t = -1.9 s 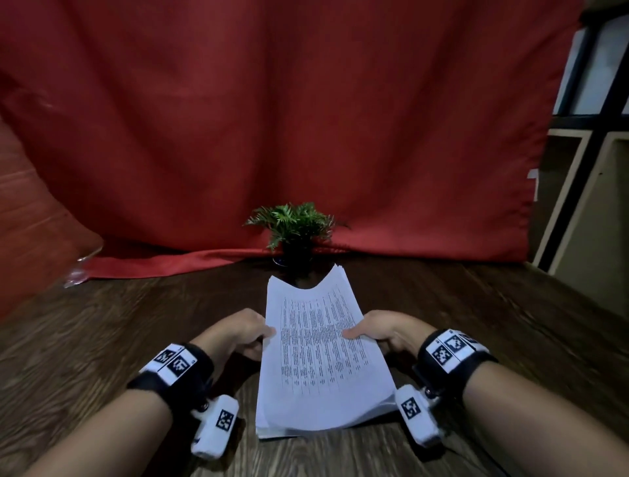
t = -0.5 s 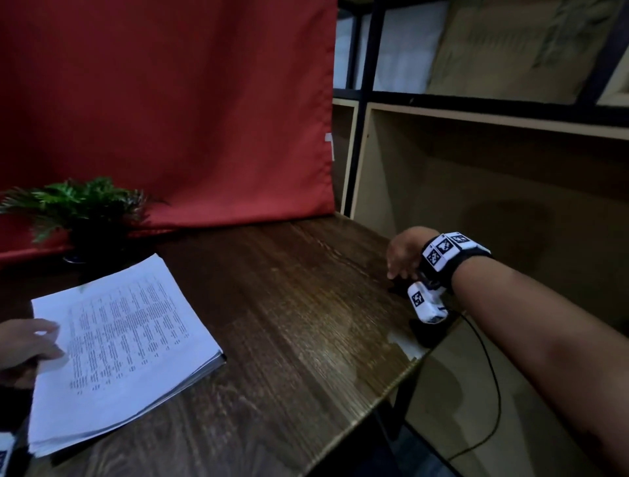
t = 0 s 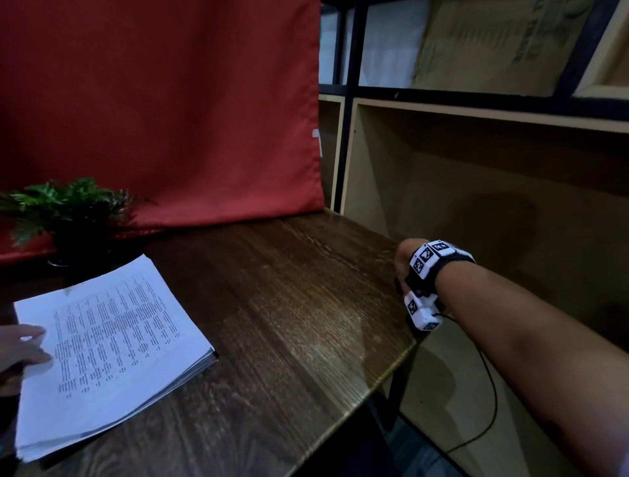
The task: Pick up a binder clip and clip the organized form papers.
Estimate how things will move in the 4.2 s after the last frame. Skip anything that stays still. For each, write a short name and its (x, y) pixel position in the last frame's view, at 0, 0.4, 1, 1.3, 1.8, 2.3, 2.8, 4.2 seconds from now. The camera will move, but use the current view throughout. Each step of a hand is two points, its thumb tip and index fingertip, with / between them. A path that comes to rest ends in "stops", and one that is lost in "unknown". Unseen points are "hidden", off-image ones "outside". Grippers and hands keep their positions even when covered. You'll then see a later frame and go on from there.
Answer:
black binder clip: hidden (292, 245) (51, 206) (21, 219) (29, 231) (36, 238) (44, 235) (42, 221)

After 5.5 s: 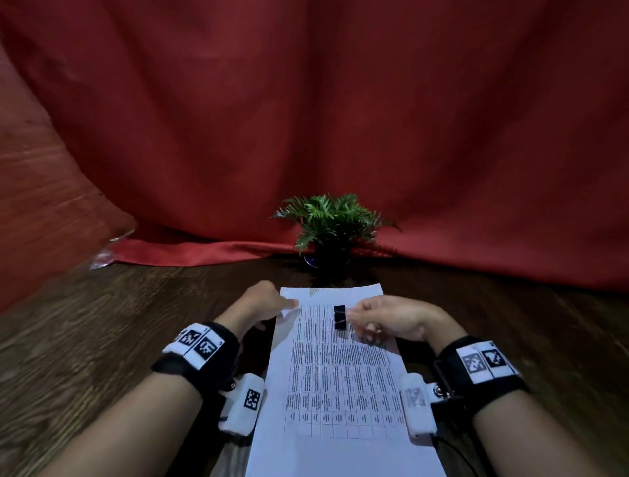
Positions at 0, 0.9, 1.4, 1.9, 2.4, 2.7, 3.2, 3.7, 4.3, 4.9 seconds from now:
stack of printed form papers: (339, 369) (343, 370) (337, 363) (336, 361) (339, 339) (341, 323) (336, 323) (336, 323) (341, 323) (354, 333)
black binder clip: (340, 317) (349, 326) (348, 326) (345, 329) (339, 234) (344, 225) (357, 230) (349, 232) (353, 231) (343, 226)
left hand: (297, 299)/(278, 314) (306, 311)/(298, 300) (285, 290)/(281, 291) (290, 297)/(287, 299) (310, 253)/(302, 264) (319, 243)/(316, 250) (319, 241)/(317, 245) (327, 240)/(326, 238) (339, 242)/(338, 220) (335, 242)/(333, 221)
right hand: (344, 314)/(355, 326) (339, 325)/(359, 323) (347, 329)/(358, 325) (346, 327)/(356, 328) (345, 247)/(351, 230) (350, 232)/(361, 224) (360, 234)/(376, 235) (355, 239)/(369, 236) (359, 239)/(374, 231) (351, 236)/(359, 247)

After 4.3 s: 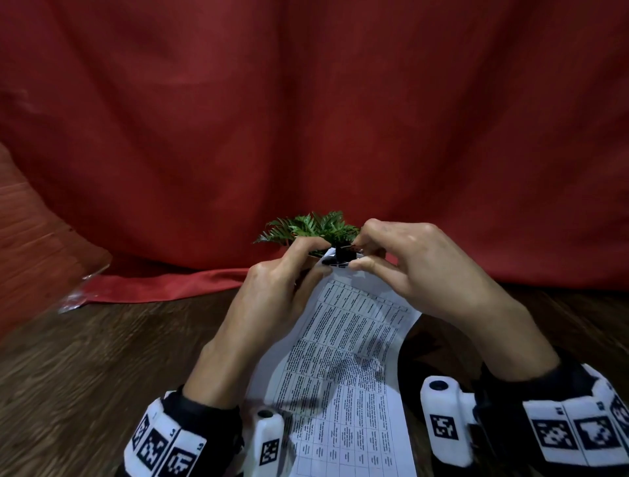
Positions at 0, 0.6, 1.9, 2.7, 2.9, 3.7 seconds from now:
stack of printed form papers: (339, 366) (353, 374) (350, 349) (334, 351) (354, 391) (334, 370)
black binder clip: (343, 256) (331, 250) (289, 219) (263, 253) (276, 305) (280, 313)
left hand: (329, 268)/(325, 245) (325, 268)/(320, 246) (292, 249)/(305, 240) (275, 306)/(291, 299) (270, 374)/(288, 370) (292, 343)/(280, 356)
right hand: (349, 264)/(364, 254) (341, 260)/(350, 271) (376, 213)/(400, 181) (382, 312)/(364, 308) (400, 350)/(386, 354) (380, 349)/(386, 351)

